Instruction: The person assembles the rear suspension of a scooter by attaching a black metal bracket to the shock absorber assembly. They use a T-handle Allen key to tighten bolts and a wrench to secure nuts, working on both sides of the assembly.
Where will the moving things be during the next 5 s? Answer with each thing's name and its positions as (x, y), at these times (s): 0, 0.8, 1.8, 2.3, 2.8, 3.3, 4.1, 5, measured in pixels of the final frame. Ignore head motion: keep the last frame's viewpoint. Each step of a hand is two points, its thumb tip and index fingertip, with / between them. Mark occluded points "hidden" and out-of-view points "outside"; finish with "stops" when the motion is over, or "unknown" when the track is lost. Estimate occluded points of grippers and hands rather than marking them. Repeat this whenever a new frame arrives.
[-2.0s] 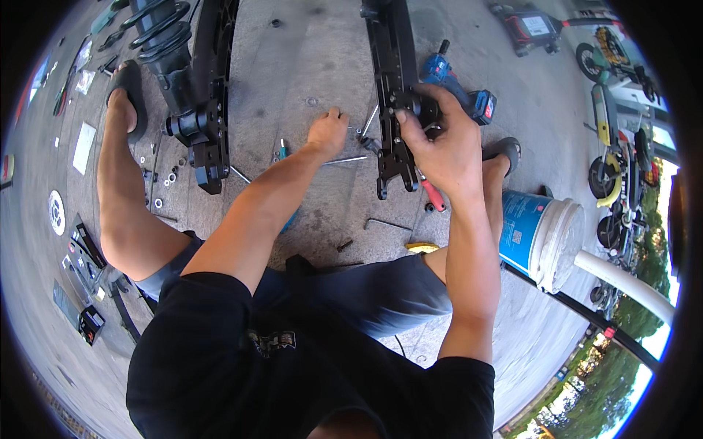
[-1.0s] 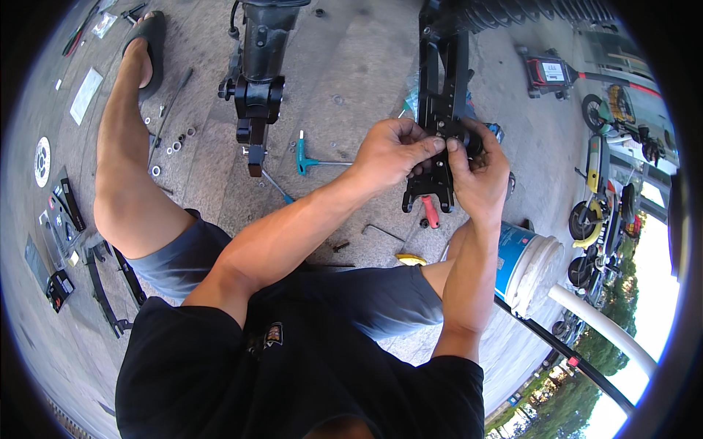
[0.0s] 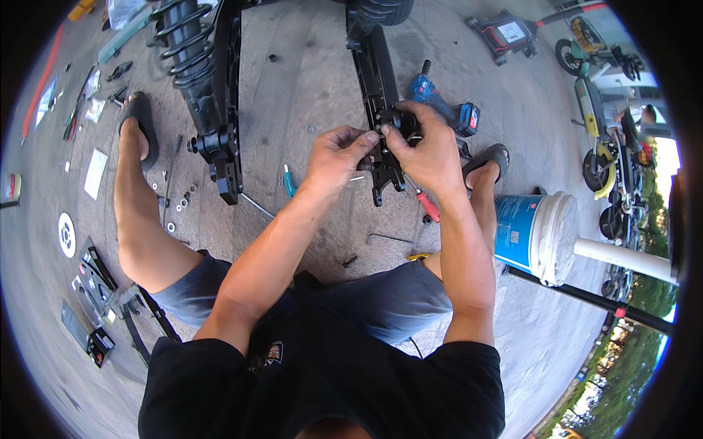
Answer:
left hand: (372, 137)/(373, 139) (370, 138)/(369, 140) (372, 131)/(370, 140) (370, 132)/(368, 138) (373, 131)/(371, 140) (376, 129)/(373, 138) (372, 126)/(366, 137) (371, 123)/(366, 131)

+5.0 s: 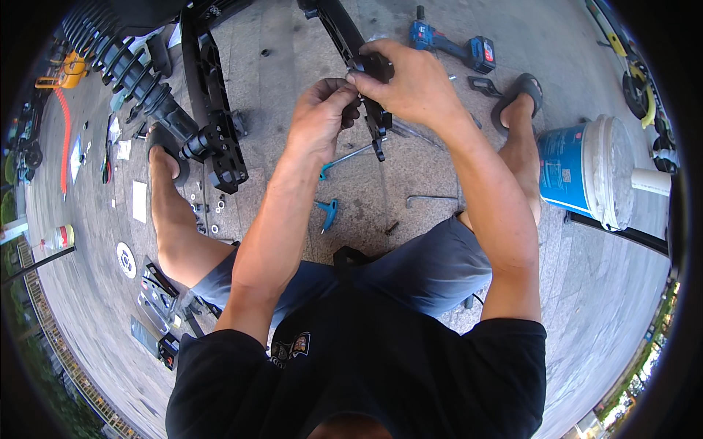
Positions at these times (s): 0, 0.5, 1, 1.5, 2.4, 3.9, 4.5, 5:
left hand: (351, 79)/(353, 89) (349, 78)/(354, 92) (354, 80)/(357, 91) (357, 79)/(361, 91) (365, 84)/(369, 90) (355, 78)/(364, 88) stops

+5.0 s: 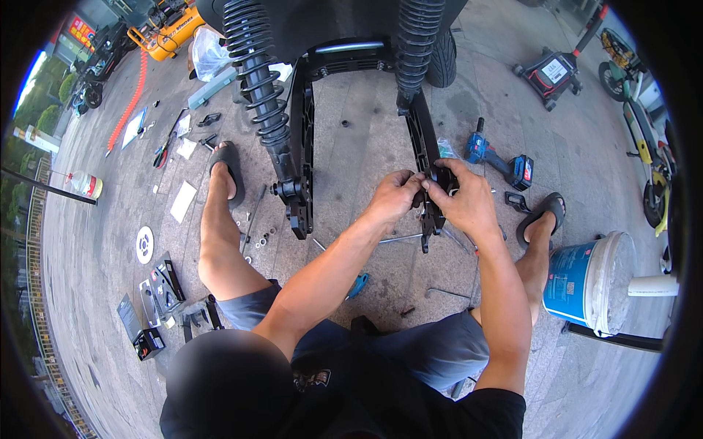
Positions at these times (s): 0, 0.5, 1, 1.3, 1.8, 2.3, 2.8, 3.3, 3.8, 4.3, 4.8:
blue T-handle Allen key: (357, 285) (357, 285) (357, 285) (357, 285) (357, 285) (357, 285) (357, 285) (357, 285) (366, 274) (376, 196) (384, 196)
left hand: (421, 176)/(425, 185) (421, 179)/(422, 186) (419, 179)/(419, 185) (417, 179)/(419, 186) (417, 179)/(419, 180) (412, 170)/(414, 171) (388, 217)/(381, 208) (357, 263)/(356, 244) (357, 278)/(366, 262) (393, 196)/(394, 186) (404, 202)/(404, 188)

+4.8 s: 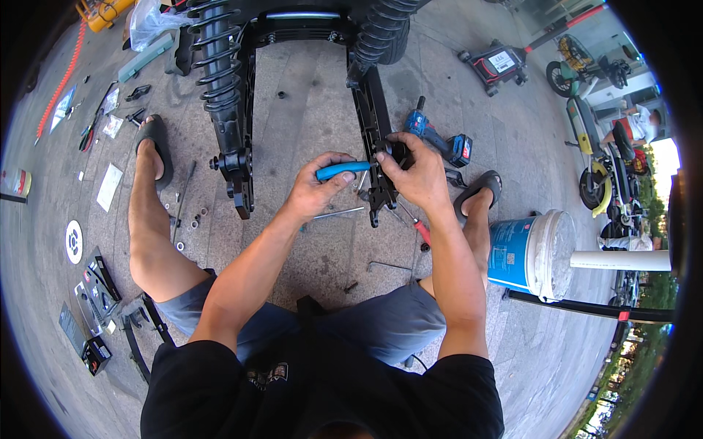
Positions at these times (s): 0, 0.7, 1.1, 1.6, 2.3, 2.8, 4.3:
blue T-handle Allen key: (338, 170) (345, 176) (338, 175) (332, 161) (326, 182) (341, 151) (344, 158)
left hand: (351, 176)/(350, 162) (351, 154)/(356, 158) (345, 147)/(344, 146) (353, 170)/(338, 144) (358, 151)/(364, 154) (363, 146)/(341, 130) (333, 160)/(321, 127)
right hand: (383, 157)/(395, 139) (415, 201)/(425, 188) (385, 211)/(386, 197) (342, 122)/(338, 105) (360, 297)/(389, 240) (343, 93)/(345, 63) (327, 121)/(335, 106)

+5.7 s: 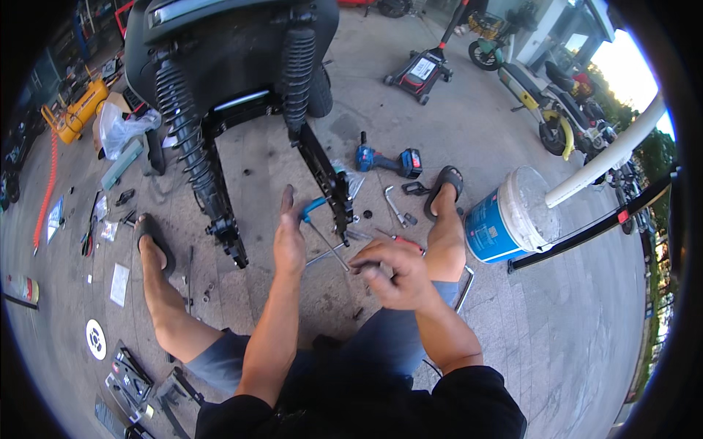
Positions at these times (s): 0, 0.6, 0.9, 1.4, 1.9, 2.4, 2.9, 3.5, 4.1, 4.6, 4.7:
blue T-handle Allen key: (310, 213) (301, 207) (299, 208) (308, 210) (317, 204) (316, 204) (316, 205) (314, 200) (305, 194) (311, 206) (313, 201)
left hand: (303, 223)/(304, 202) (302, 201)/(287, 192) (297, 208)/(297, 207) (302, 204)/(298, 200) (306, 197)/(312, 195) (308, 196)/(313, 191) (312, 196)/(314, 189) (303, 190)/(306, 187) (313, 191)/(312, 183) (297, 187)/(307, 195) (297, 189)/(301, 193)
right hand: (355, 278)/(349, 267) (289, 203)/(282, 199) (284, 197)/(274, 194) (287, 215)/(285, 211) (285, 199)/(300, 188) (286, 201)/(300, 185) (287, 199)/(303, 180) (278, 195)/(289, 181) (301, 176)/(307, 165) (312, 286)/(319, 249) (310, 278)/(318, 252)

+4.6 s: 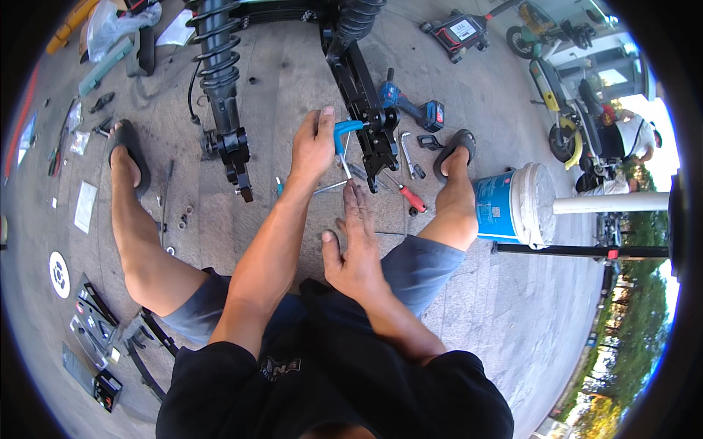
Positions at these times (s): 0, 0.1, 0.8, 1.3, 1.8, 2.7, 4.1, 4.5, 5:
blue T-handle Allen key: (342, 136) (339, 129) (307, 121) (319, 135) (308, 131) (332, 128) (324, 130) (321, 129) (328, 130)
left hand: (326, 109)/(331, 121) (325, 112)/(325, 116) (306, 106)/(299, 102) (312, 112)/(299, 100) (309, 101)/(300, 119) (327, 115)/(329, 122) (336, 110)/(332, 134) (331, 108)/(325, 139) (333, 112)/(318, 134)
right hand: (328, 232)/(346, 190) (318, 218)/(332, 190) (304, 129)/(294, 128) (367, 216)/(357, 211) (353, 221)/(346, 217) (438, 132)/(420, 140) (302, 166)/(306, 160) (284, 159)/(293, 147) (280, 144)/(288, 136)

